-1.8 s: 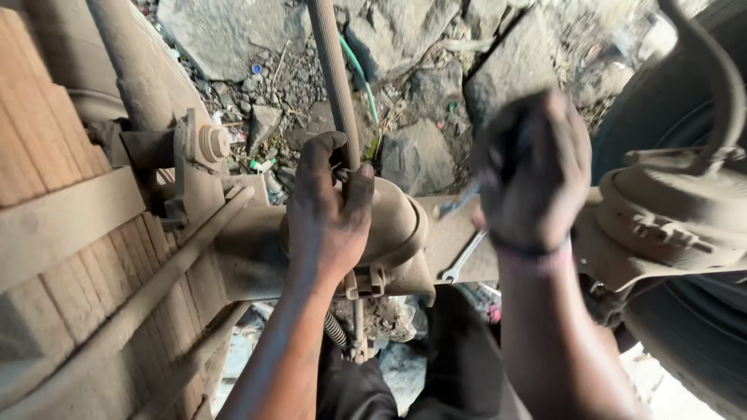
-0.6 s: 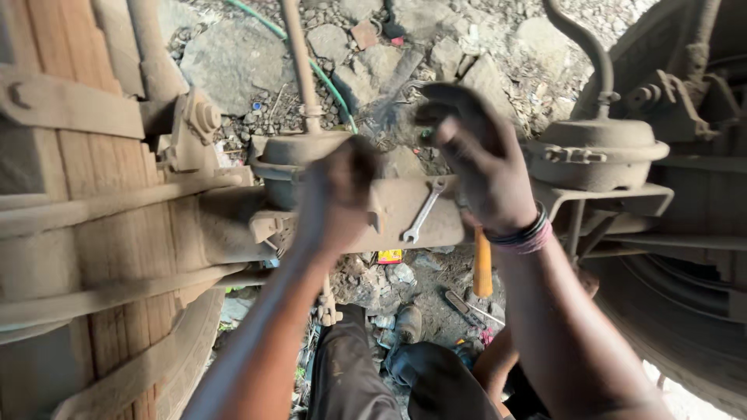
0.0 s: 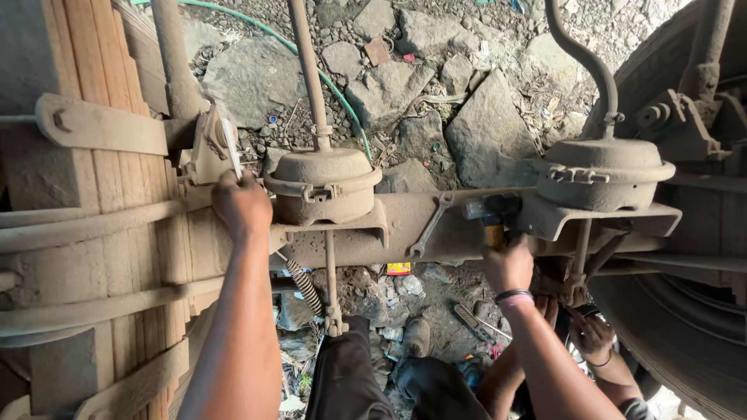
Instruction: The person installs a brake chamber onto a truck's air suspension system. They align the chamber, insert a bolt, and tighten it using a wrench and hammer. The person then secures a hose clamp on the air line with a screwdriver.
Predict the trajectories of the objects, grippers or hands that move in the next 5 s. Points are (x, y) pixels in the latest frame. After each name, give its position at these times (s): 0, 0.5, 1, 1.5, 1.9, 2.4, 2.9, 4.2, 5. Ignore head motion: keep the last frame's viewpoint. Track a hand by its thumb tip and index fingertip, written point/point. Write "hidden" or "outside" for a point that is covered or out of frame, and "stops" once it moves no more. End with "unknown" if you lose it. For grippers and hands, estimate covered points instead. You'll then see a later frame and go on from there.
long silver ring spanner: (232, 152) (238, 161) (237, 162) (210, 170) (217, 177) (238, 169) (265, 159) (263, 161) (266, 170)
hammer with orange handle: (495, 233) (493, 199) (421, 218) (243, 129) (254, 157) (345, 134) (427, 162) (426, 109) (407, 163)
left hand: (246, 169)/(247, 177) (252, 188)/(247, 194) (252, 185)/(245, 188) (233, 187)/(241, 189) (234, 193)/(234, 195) (249, 187)/(254, 190) (271, 178)/(264, 179) (267, 180)/(268, 192) (272, 181)/(275, 192)
right hand: (486, 245)/(507, 238) (487, 179)/(481, 187) (400, 210)/(406, 219) (252, 162)/(257, 123) (257, 170)/(260, 149) (330, 146)/(334, 138) (422, 161)/(428, 155) (412, 114)/(420, 112) (399, 117)/(405, 114)

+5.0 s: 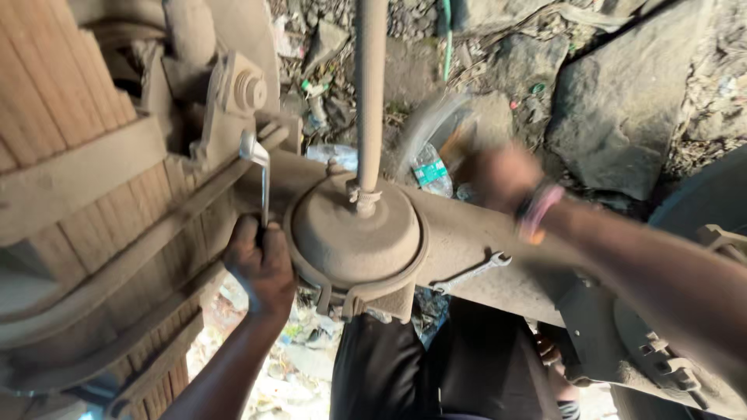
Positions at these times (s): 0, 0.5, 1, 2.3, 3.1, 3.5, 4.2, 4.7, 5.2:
long silver ring spanner: (265, 198) (261, 191) (268, 195) (266, 194) (251, 181) (207, 192) (237, 218) (248, 280) (417, 355)
hammer with orange handle: (473, 169) (465, 158) (558, 159) (450, 281) outside outside outside stops
left hand: (268, 222)/(270, 234) (262, 219)/(266, 229) (264, 225)/(269, 233) (266, 221)/(267, 229) (259, 219)/(256, 217) (227, 223)/(226, 223) (243, 246)/(236, 248) (253, 274)/(239, 274) (269, 268)/(239, 236)
right hand: (493, 105)/(505, 99) (487, 140)/(495, 128) (554, 165)/(565, 164) (455, 301)/(476, 274) (422, 378)/(438, 359) (489, 340)/(505, 329) (432, 366)/(443, 372) (213, 295)/(218, 258) outside/(501, 396)

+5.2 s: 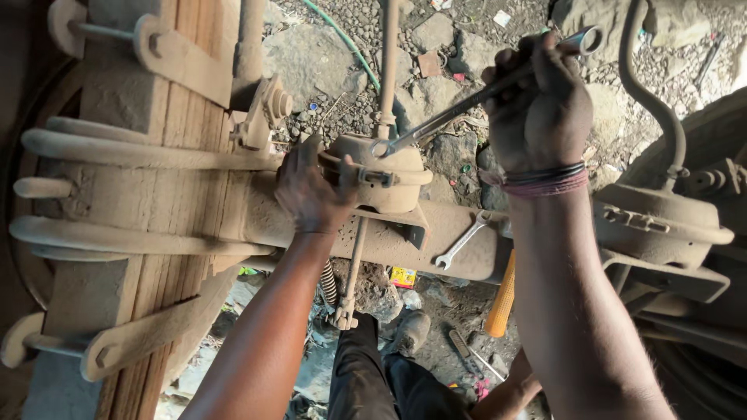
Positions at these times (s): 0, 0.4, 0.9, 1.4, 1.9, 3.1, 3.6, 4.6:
long silver ring spanner: (481, 96) (484, 127) (471, 133) (452, 149) (455, 143) (480, 92) (462, 91) (418, 115)
left hand: (344, 154)/(319, 136) (347, 150)/(324, 138) (348, 150)/(326, 140) (352, 151)/(331, 141) (384, 185)/(355, 135) (403, 170)/(354, 125) (402, 171)/(354, 127) (407, 164)/(361, 120)
right hand: (555, 38)/(532, 45) (568, 66)/(540, 72) (538, 67)/(496, 89) (476, 107)/(477, 130) (478, 90)/(479, 106) outside outside (418, 40)/(413, 55)

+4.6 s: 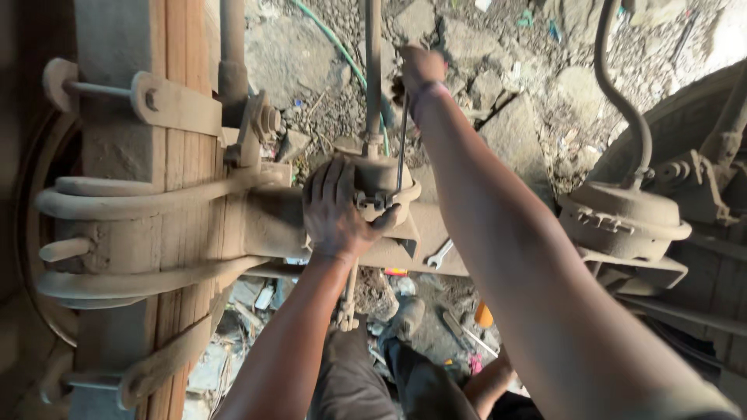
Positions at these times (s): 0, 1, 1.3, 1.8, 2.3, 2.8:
long silver ring spanner: (404, 131) (436, 192) (431, 181) (396, 139) (426, 133) (439, 191)
right hand: (401, 55)/(397, 70) (512, 129)/(478, 153) (490, 99)/(461, 119) (396, 76)/(397, 81) (448, 52)/(437, 61) (487, 131)/(455, 133)

